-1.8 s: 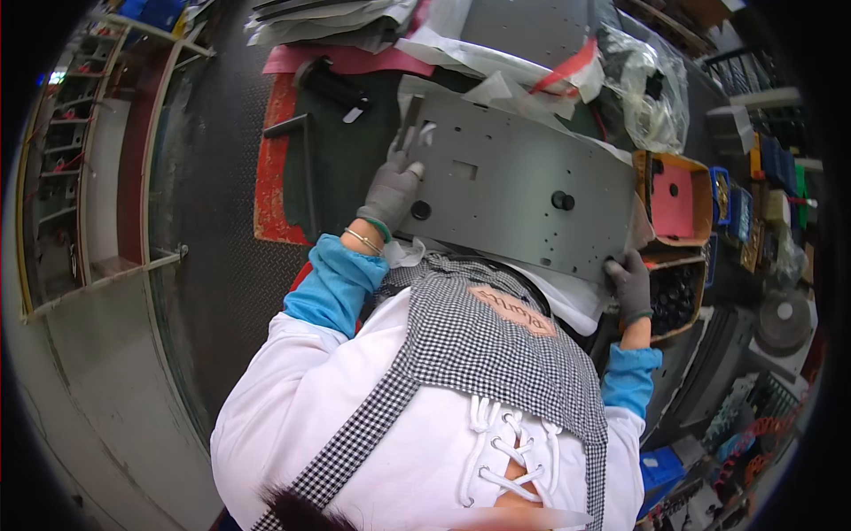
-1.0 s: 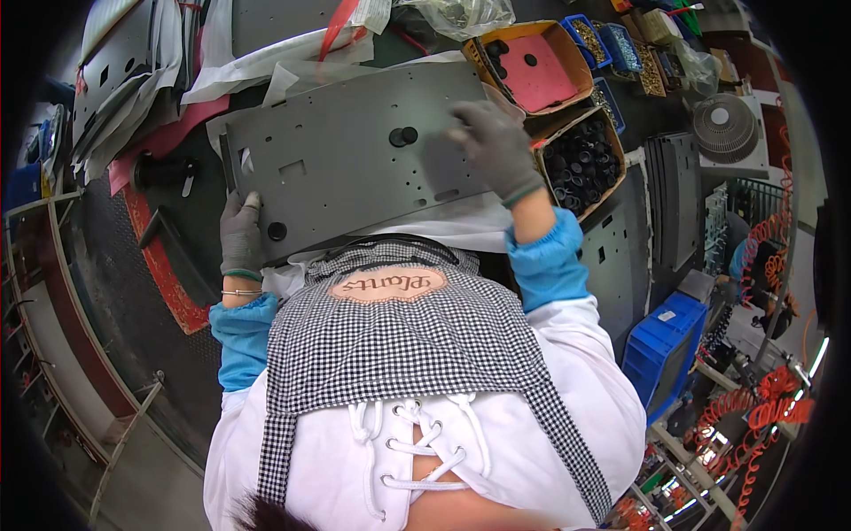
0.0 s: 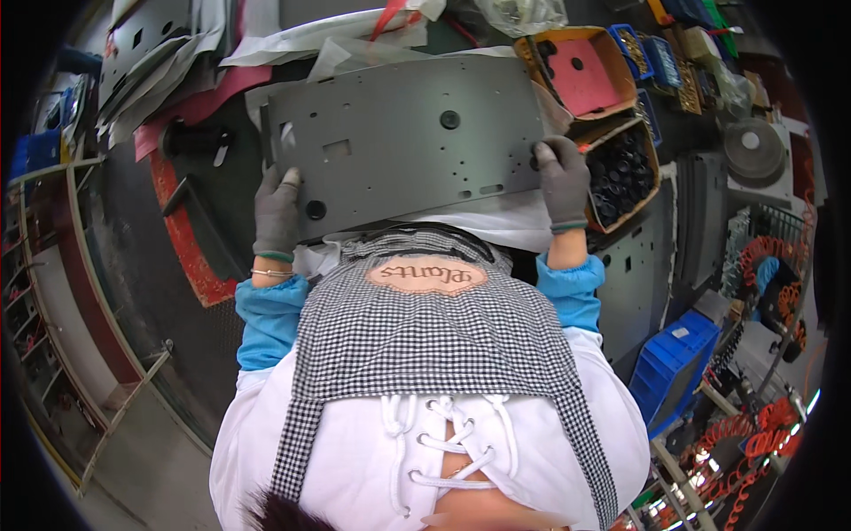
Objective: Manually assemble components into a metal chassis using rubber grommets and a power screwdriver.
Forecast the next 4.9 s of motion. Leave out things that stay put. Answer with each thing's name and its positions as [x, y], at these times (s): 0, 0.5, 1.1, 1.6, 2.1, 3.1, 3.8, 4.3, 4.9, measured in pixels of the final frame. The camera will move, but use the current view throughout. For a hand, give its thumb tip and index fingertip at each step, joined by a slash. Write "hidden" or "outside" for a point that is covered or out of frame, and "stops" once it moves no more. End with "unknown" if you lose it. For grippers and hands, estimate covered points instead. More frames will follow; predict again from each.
gray perforated metal panel: [406, 139] [409, 136] [437, 134] [466, 87] [648, 207] [644, 294] [634, 282] [622, 286] [622, 286]
white foam sheet: hidden hidden hidden hidden hidden [614, 223] [473, 211] [409, 203] [417, 213]
black rubber grommet: [537, 162] [535, 161] [533, 160] [601, 122] [632, 259] hidden hidden hidden hidden
black rubber grommet: [449, 119] [481, 112] hidden hidden hidden hidden hidden hidden hidden
left hand: [292, 170]/[294, 161] [289, 181]/[293, 158] [289, 191]/[296, 171] [271, 165]/[290, 142] [556, 131]/[561, 105] [577, 208]/[583, 202] [334, 246]/[354, 218] [328, 279]/[333, 262] [332, 270]/[338, 260]
right hand: [537, 146]/[537, 143] [475, 111]/[480, 99] [554, 128]/[560, 123] [583, 197]/[575, 182] [597, 243]/[587, 238] [617, 348]/[613, 342] [616, 335]/[601, 343] [471, 242]/[464, 212] [481, 255]/[486, 249]

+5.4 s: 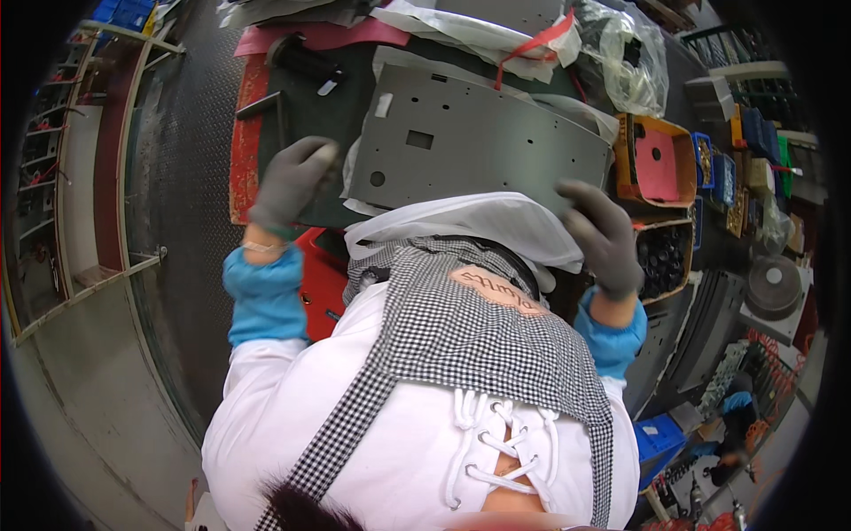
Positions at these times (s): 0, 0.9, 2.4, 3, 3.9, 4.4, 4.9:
gray perforated metal panel: [481, 146] [508, 154] [514, 148] [511, 149] [512, 141] [513, 142] [498, 129]
left hand: [333, 148]/[338, 149] [406, 161]/[402, 164] [408, 172]/[406, 150] [406, 171]/[402, 149] [422, 175]/[411, 153] stops
right hand: [564, 220]/[558, 196] [506, 184]/[502, 165] [441, 158]/[442, 147] [423, 171]/[434, 168] [426, 182]/[432, 167] [428, 177]/[425, 161] [439, 174]/[439, 157]

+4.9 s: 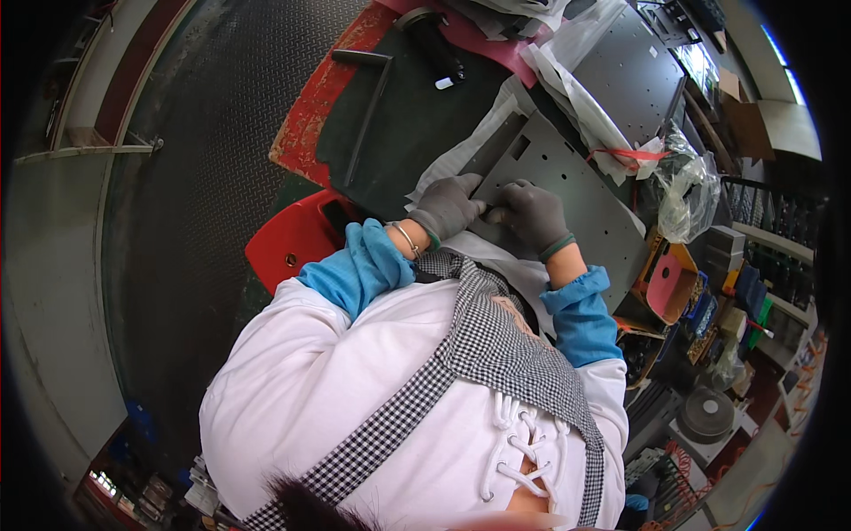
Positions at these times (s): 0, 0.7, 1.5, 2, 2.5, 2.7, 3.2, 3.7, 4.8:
gray perforated metal panel: [565, 202] [567, 213] [567, 213] [567, 213] [567, 213] [567, 213] [567, 213] [567, 213] [567, 235]
dark metal hammer: [378, 89] [378, 89] [411, 90] [419, 98] [397, 79] [396, 80] [377, 83] [394, 85] [394, 85]
black rubber grommet: hidden hidden hidden hidden hidden hidden [549, 241] hidden [590, 309]
left hand: [481, 205]/[480, 186] [419, 147]/[408, 123] [399, 145]/[396, 127] [403, 147]/[401, 138] [386, 133]/[380, 122] [381, 133]/[369, 121] [362, 126]/[352, 115] [488, 169]/[488, 135] [480, 159]/[479, 144]
right hand: [498, 213]/[504, 198] [498, 210]/[504, 200] [499, 206]/[502, 198] [498, 205]/[501, 199] [501, 210]/[504, 202] [507, 221]/[510, 209] [561, 246]/[564, 238] [532, 243]/[547, 234] [597, 308]/[597, 313]

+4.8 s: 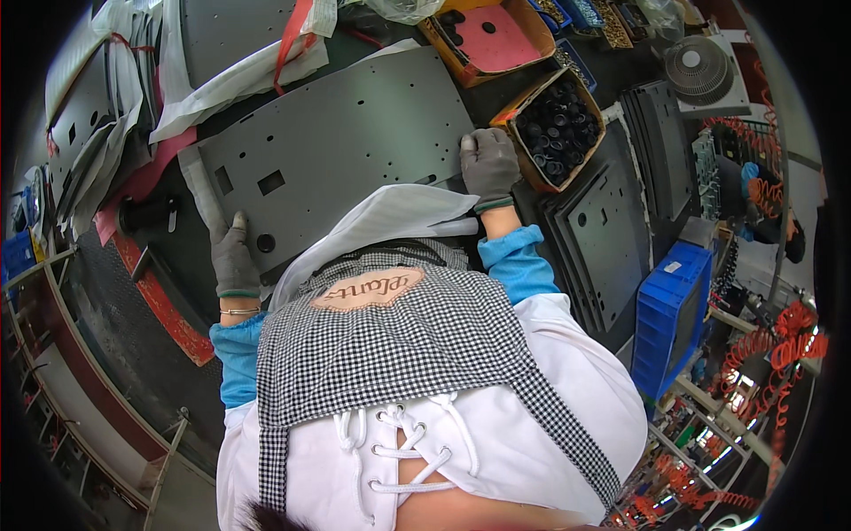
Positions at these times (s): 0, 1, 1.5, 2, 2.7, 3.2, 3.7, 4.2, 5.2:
gray perforated metal panel: [339, 157] [319, 153] [430, 120] [581, 190] [610, 260] [614, 247] stops
white foam sheet: [379, 219] [379, 219] [379, 219] [379, 219] [381, 217] [398, 230] [362, 247] [334, 250] [334, 250]
black rubber grommet: [266, 243] [256, 250] [274, 209] [435, 194] [580, 227] [582, 229] [582, 229] hidden hidden
black rubber grommet: [467, 143] [502, 140] [547, 176] [627, 246] hidden hidden hidden hidden hidden
left hand: [241, 214]/[236, 201] [242, 214]/[233, 192] [237, 163]/[239, 129] [422, 133]/[433, 110] [353, 226]/[347, 186] [346, 273]/[350, 251] [319, 260]/[329, 253] [248, 241]/[228, 232] [311, 264]/[309, 250]
right hand: [466, 138]/[472, 140] [502, 137]/[504, 123] [553, 175]/[566, 167] [555, 234]/[560, 207] [602, 291]/[598, 283] [594, 246]/[594, 241] [392, 252]/[388, 252] [454, 32]/[456, 32] [402, 221]/[400, 214]

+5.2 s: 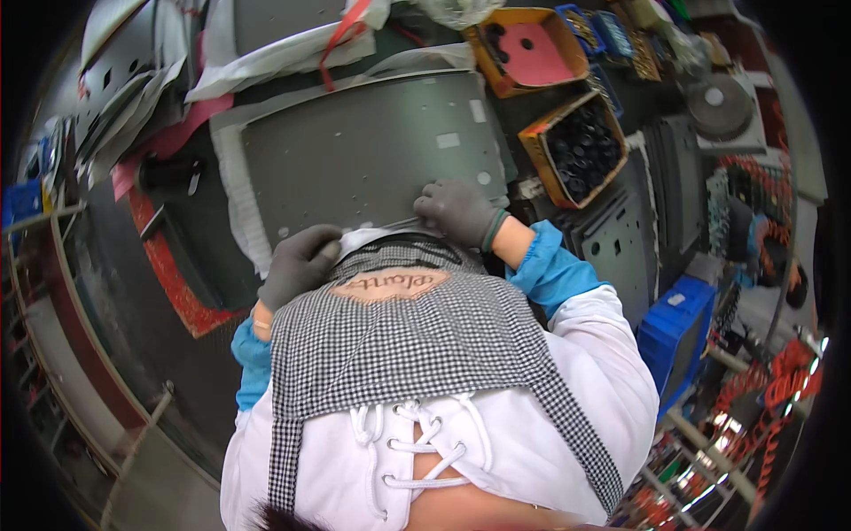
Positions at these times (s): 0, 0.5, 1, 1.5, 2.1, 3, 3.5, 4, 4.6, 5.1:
gray perforated metal panel: [370, 159] [372, 97] [407, 64] [379, 146] [374, 147] [368, 146] [363, 139] [381, 129] [384, 148] [372, 151]
left hand: [331, 246]/[332, 232] [321, 217]/[326, 193] [240, 164]/[249, 149] [273, 201]/[272, 188] [292, 233]/[287, 192] [295, 236]/[281, 188] [292, 238]/[281, 190] [292, 239]/[283, 195] [276, 205]/[288, 196] [282, 209]/[291, 199]
right hand: [427, 217]/[426, 210] [435, 111]/[438, 104] [440, 164]/[441, 124] [433, 205]/[428, 225] [496, 44]/[502, 40] [302, 217]/[309, 212] [310, 215]/[298, 202] [297, 217]/[293, 203] [557, 140]/[559, 133] [486, 145]/[490, 141]

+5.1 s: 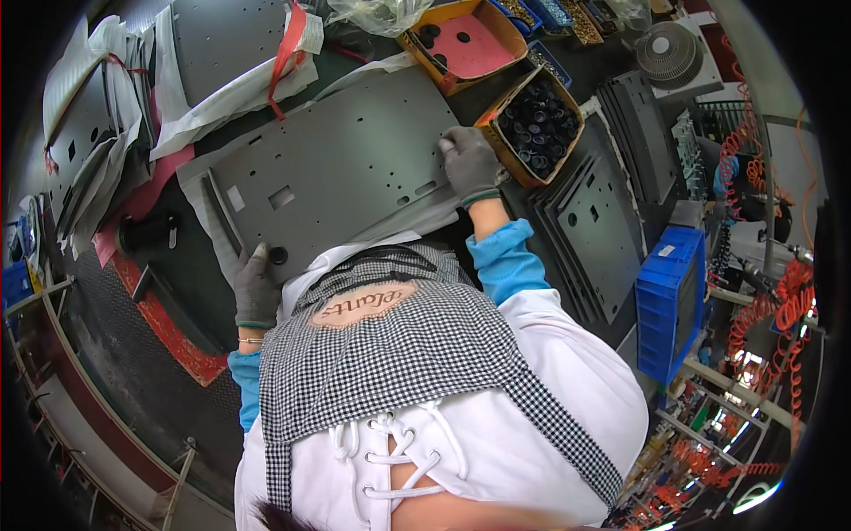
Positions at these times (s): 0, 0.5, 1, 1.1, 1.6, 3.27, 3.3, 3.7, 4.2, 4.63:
gray perforated metal panel: [332, 173] [337, 177] [343, 171] [342, 171] [362, 144] [600, 247] [592, 247] stops
white foam sheet: [419, 219] [419, 219] [419, 219] [419, 219] [419, 219] [353, 190] [350, 189] [349, 227] [314, 280] [352, 255]
black rubber grommet: [278, 255] [278, 255] [278, 255] [278, 255] [265, 265] [574, 224] [574, 224] [574, 224] [574, 224] hidden
black rubber grommet: [445, 138] [456, 145] [459, 153] [459, 150] [463, 137] hidden hidden hidden hidden hidden
left hand: [260, 246]/[267, 235] [257, 244]/[263, 232] [255, 244]/[262, 232] [254, 246]/[262, 233] [247, 252]/[248, 241] [301, 245]/[279, 203] [309, 249]/[291, 209] [296, 298]/[303, 293] [287, 304]/[294, 299] [280, 322]/[292, 310]
right hand: [441, 143]/[445, 138] [458, 142]/[465, 142] [459, 154]/[463, 147] [461, 147]/[465, 143] [479, 140]/[467, 130] [596, 246]/[596, 253] [593, 230]/[596, 232] [378, 262]/[367, 225] [378, 240]/[378, 251] [438, 172]/[427, 173]

